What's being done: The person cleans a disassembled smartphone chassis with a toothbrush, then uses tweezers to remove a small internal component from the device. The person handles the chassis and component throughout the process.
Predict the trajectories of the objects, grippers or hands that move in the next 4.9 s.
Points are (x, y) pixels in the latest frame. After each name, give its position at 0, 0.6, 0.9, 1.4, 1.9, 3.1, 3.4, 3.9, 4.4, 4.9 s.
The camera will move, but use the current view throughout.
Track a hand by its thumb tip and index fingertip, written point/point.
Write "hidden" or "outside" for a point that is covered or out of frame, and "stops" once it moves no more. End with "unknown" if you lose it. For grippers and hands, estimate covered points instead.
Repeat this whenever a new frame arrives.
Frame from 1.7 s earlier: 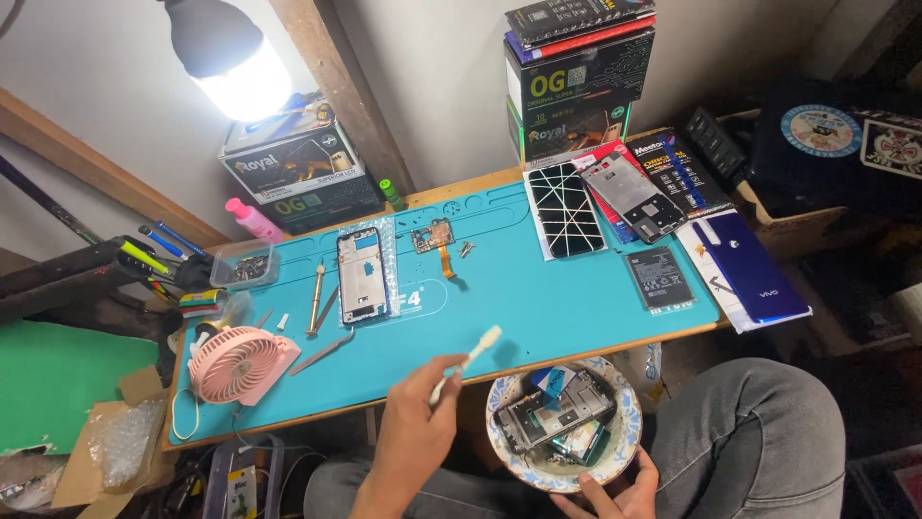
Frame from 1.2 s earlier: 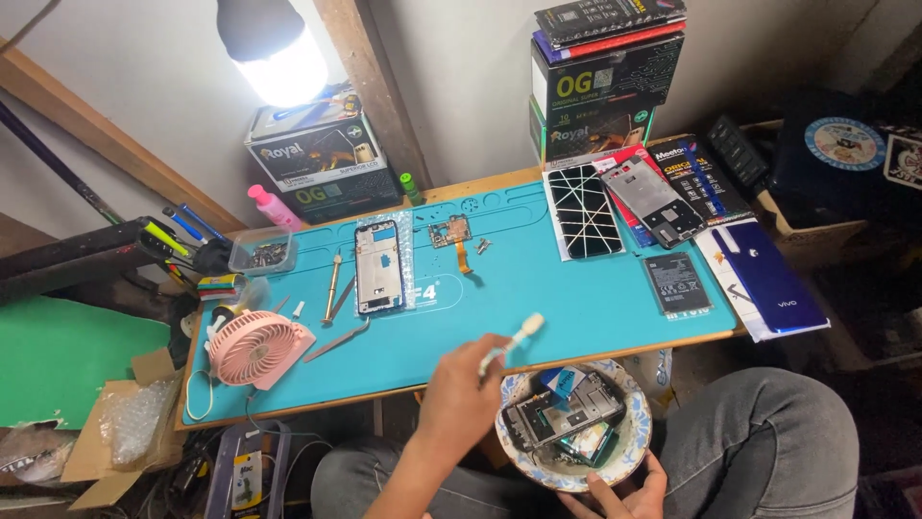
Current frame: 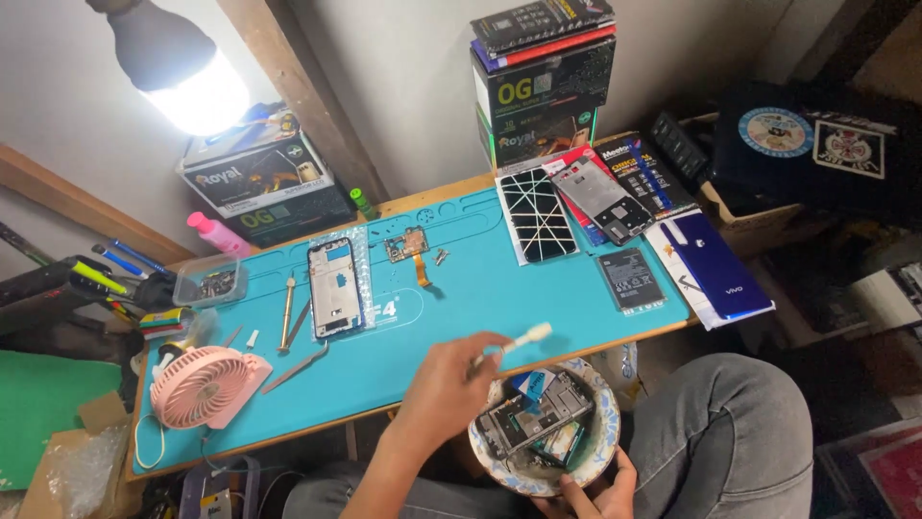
green and white toothbrush: (497, 353) (305, 380) (301, 383) (299, 381) (316, 381) stops
floral bowl of phone parts: (545, 425) (521, 432) (504, 421) (507, 397) (521, 405) stops
silver and black phone chassis: (602, 200) (602, 200) (602, 200) (602, 200) (602, 200) (552, 259) (493, 315) (495, 314) (503, 308) (514, 303)
metal tweezers: (295, 371) (295, 371) (295, 371) (295, 371) hidden (453, 382) (428, 385) (444, 350) (456, 340) (465, 336)
left hand: (502, 365)/(518, 354) (314, 386)/(322, 370) (304, 392)/(306, 369) (310, 386)/(310, 366) (314, 379)/(318, 353) (427, 358)/(422, 348) (415, 356)/(409, 339) (456, 339)/(454, 328) (478, 332)/(474, 325) (487, 328)/(483, 322)
right hand: (569, 475)/(619, 455) (552, 461)/(603, 440) (533, 455)/(573, 436) (521, 422)/(560, 403) unknown

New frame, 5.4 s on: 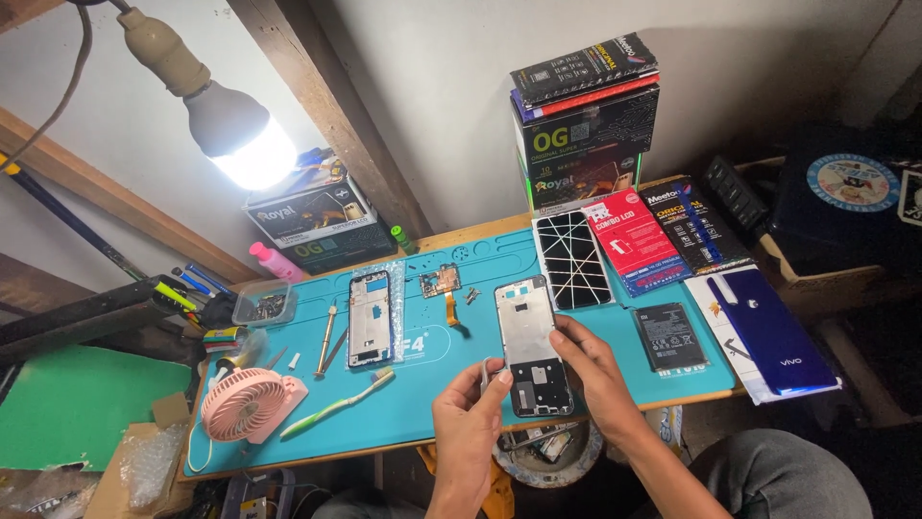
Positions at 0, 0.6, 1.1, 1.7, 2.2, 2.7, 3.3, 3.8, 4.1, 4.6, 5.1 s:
metal tweezers: (484, 376) (473, 382) (474, 388) (478, 378) (477, 370) (478, 389) (481, 408) (482, 407) (484, 408) (482, 410) (485, 337)
left hand: (507, 373)/(506, 363) (490, 369)/(487, 360) (495, 373)/(492, 384) (496, 371)/(492, 380) (494, 366)/(489, 376) (496, 384)/(491, 395) (496, 401)/(493, 411) (497, 401)/(494, 411) (499, 404)/(495, 415) (496, 403)/(493, 415) (492, 338)/(491, 345)
right hand: (555, 333)/(533, 322) (532, 345)/(545, 298) (525, 344)/(545, 290) (525, 345)/(542, 291) (524, 345)/(541, 292) (526, 343)/(544, 292) (527, 342)/(545, 292) (528, 342)/(545, 290) (528, 341)/(545, 291) (527, 342)/(546, 290) (532, 343)/(546, 302)

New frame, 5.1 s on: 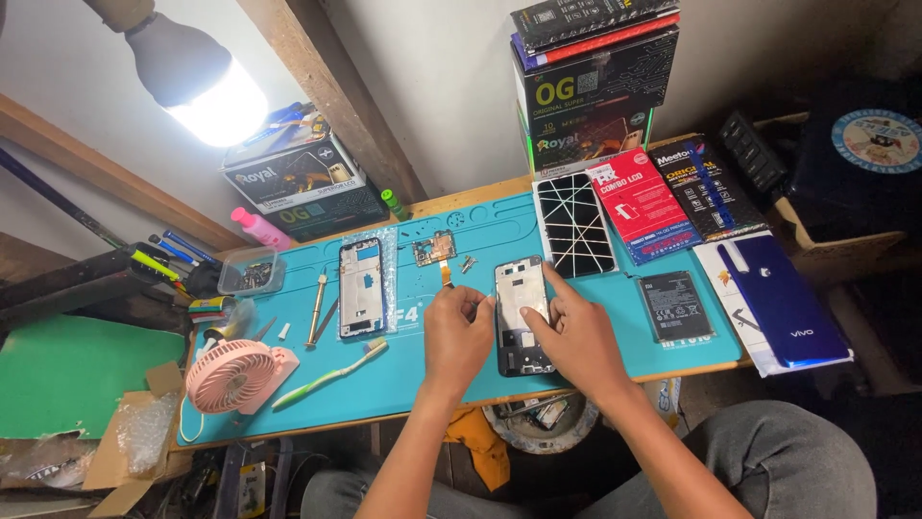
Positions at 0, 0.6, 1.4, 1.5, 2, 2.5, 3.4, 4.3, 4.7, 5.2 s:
silver and black phone chassis: (523, 317) (519, 372) (555, 303) (555, 304) (539, 311) (539, 311) (536, 307) (531, 297) stops
metal tweezers: (481, 306) (440, 323) (451, 346) (455, 352) (467, 368) (470, 365) (450, 343) (470, 367) (481, 363) (481, 353)
left hand: (488, 307)/(487, 314) (472, 318)/(468, 303) (467, 331)/(463, 326) (464, 343)/(470, 337) (481, 358)/(482, 375) (481, 354)/(480, 370) (464, 331)/(467, 349) (480, 362)/(484, 373) (492, 356)/(491, 367) (492, 346)/(492, 359)
right hand: (530, 312)/(545, 269) (513, 359)/(501, 310) (547, 305)/(539, 332) (545, 308)/(539, 328) (526, 321)/(538, 363) (527, 321)/(535, 357) (527, 316)/(546, 353) (535, 309)/(538, 330) (533, 306)/(551, 336) (527, 309)/(530, 270)

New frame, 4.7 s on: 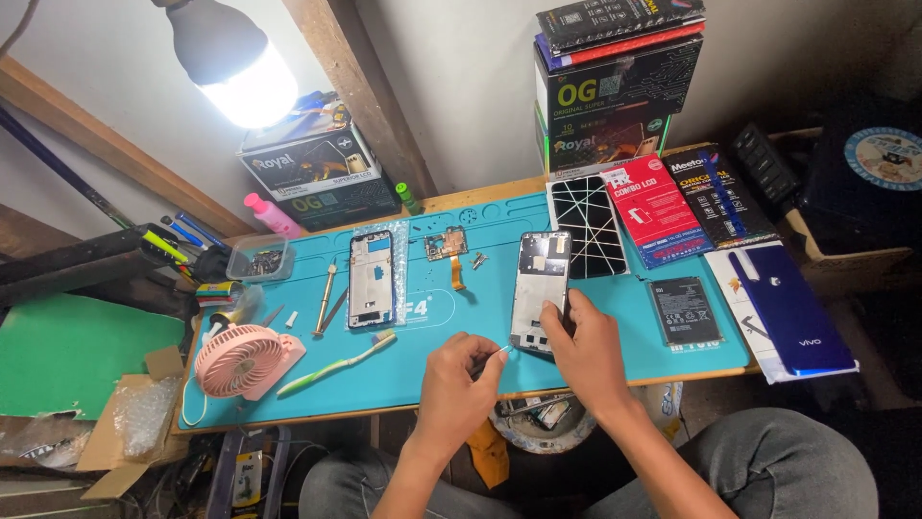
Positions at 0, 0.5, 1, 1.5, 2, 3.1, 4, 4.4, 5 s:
metal tweezers: (491, 359) (491, 350) (486, 351) (486, 317) (487, 316) (462, 332) (439, 348) (442, 340) hidden
left hand: (502, 352)/(501, 364) (503, 343)/(501, 356) (502, 347)/(497, 359) (501, 314)/(497, 325) (499, 311)/(495, 318) (470, 335)/(472, 328) (453, 344)/(442, 320) (450, 339)/(455, 337) (449, 318)/(470, 343)
right hand: (545, 304)/(563, 335) (540, 307)/(543, 269) (539, 309)/(550, 284) (537, 309)/(552, 279) (538, 307)/(552, 277) (530, 306)/(556, 276) (526, 310)/(550, 274) (532, 313)/(543, 284) (545, 311)/(558, 288)

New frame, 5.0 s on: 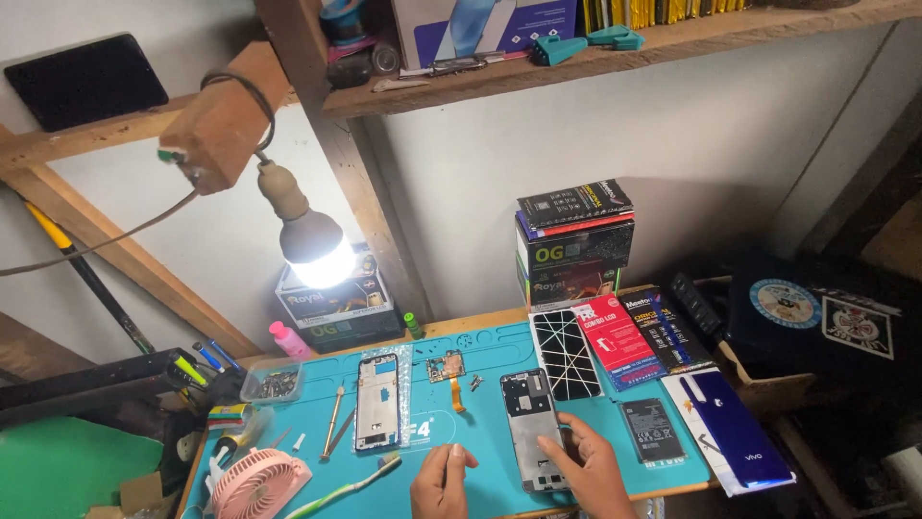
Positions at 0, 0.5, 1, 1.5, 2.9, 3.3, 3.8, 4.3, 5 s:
silver and black phone chassis: (536, 430) (542, 437) (505, 462) (519, 453) (534, 430) stops
left hand: (456, 444)/(474, 468) (485, 414)/(492, 429) (469, 428)/(470, 425) (484, 419)/(480, 411) (451, 468)/(458, 442) (412, 419)/(391, 399) (394, 401)/(359, 379) (356, 425)/(404, 388) (393, 398)/(367, 385)
right hand: (541, 437)/(549, 414) (550, 435)/(549, 418) (513, 451)/(512, 431) (534, 430)/(548, 427) (542, 422)/(530, 419) (535, 424)/(529, 411) stops

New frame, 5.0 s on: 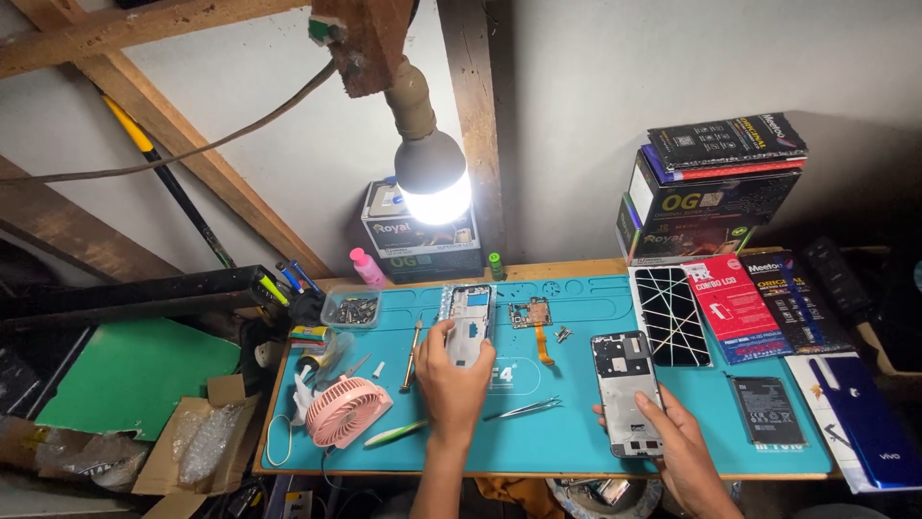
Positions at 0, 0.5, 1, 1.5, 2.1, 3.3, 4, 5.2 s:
silver and black phone chassis: (630, 395) (636, 393) (664, 395) (651, 402) (648, 401) (627, 436) (628, 438) (622, 419)
metal tweezers: (523, 411) (523, 411) (523, 411) (523, 411) (569, 392) (560, 365) (596, 388) (584, 376)
left hand: (482, 344)/(455, 327) (515, 386)/(500, 366) (531, 419)/(530, 399) (512, 427)/(504, 404) (570, 410)/(574, 410) (571, 363)/(566, 368) (604, 379)/(600, 390) (600, 373)/(594, 380)
right hand: (637, 395)/(623, 374) (668, 385)/(619, 378) (701, 398)/(647, 375) (695, 385)/(633, 361) (724, 398)/(625, 361) (637, 397)/(586, 389) (636, 406)/(606, 400) (620, 378)/(609, 395)

